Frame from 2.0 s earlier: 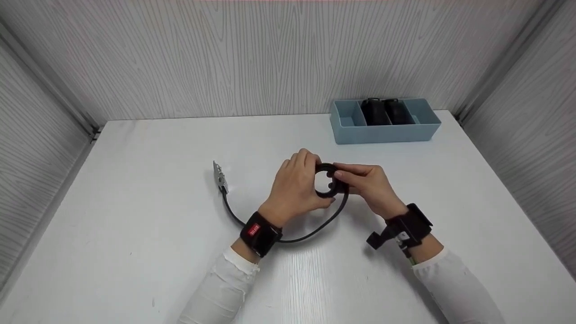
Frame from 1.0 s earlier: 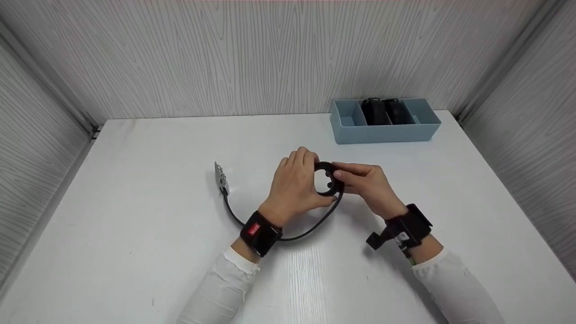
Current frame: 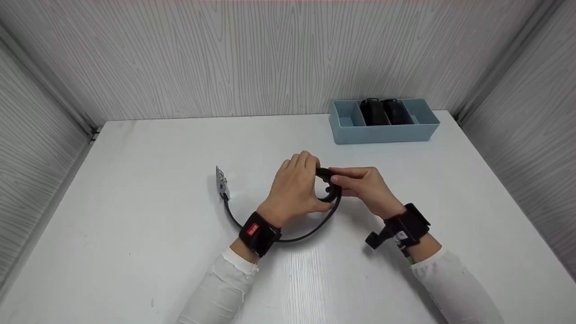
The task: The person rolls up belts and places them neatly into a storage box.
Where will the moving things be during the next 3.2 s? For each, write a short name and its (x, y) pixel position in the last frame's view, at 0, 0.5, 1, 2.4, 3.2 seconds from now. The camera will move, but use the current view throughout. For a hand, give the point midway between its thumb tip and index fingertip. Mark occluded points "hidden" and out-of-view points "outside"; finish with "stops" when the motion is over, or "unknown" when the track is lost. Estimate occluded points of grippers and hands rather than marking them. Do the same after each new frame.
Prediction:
black belt with silver buckle: (330, 192) (335, 198) (330, 188) (329, 188) (318, 193)
left hand: (321, 182) (324, 190) (320, 179) (319, 182) (310, 185)

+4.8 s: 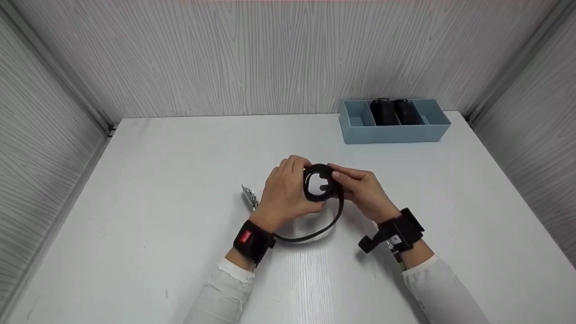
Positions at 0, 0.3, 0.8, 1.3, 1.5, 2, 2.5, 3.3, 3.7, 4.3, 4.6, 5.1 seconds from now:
black belt with silver buckle: (322, 189) (324, 192) (329, 196) (324, 188) (327, 189) (328, 193) (324, 187) (324, 194) (322, 190) (325, 196) (321, 189) (329, 201)
left hand: (313, 180) (315, 184) (320, 187) (315, 181) (318, 184) (320, 185) (314, 180) (320, 185) (315, 184) (317, 187) (313, 181) (321, 195)
right hand: (327, 166) (327, 168) (331, 169) (330, 165) (334, 166) (333, 167) (330, 166) (329, 171) (327, 170) (328, 172) (326, 169) (329, 178)

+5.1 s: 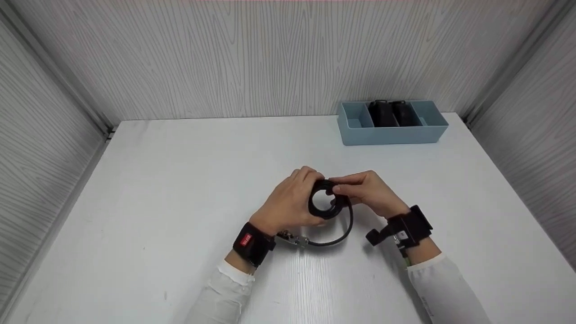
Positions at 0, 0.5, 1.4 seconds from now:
black belt with silver buckle: (328, 202) (320, 191) (326, 196)
left hand: (320, 196) (312, 183) (316, 188)

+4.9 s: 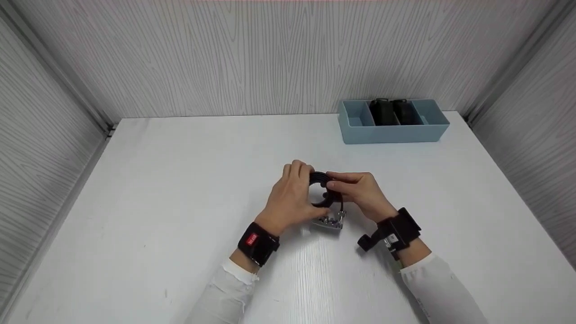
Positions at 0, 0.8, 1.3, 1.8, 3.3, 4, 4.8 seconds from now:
black belt with silver buckle: (324, 193) (324, 191) (328, 193) (327, 190) (319, 179) (326, 177) (322, 204)
left hand: (317, 188) (316, 186) (321, 187) (317, 183) (314, 174) (323, 181) (311, 185)
right hand: (324, 175) (326, 172) (330, 173) (328, 169) (324, 167) (330, 166) (325, 196)

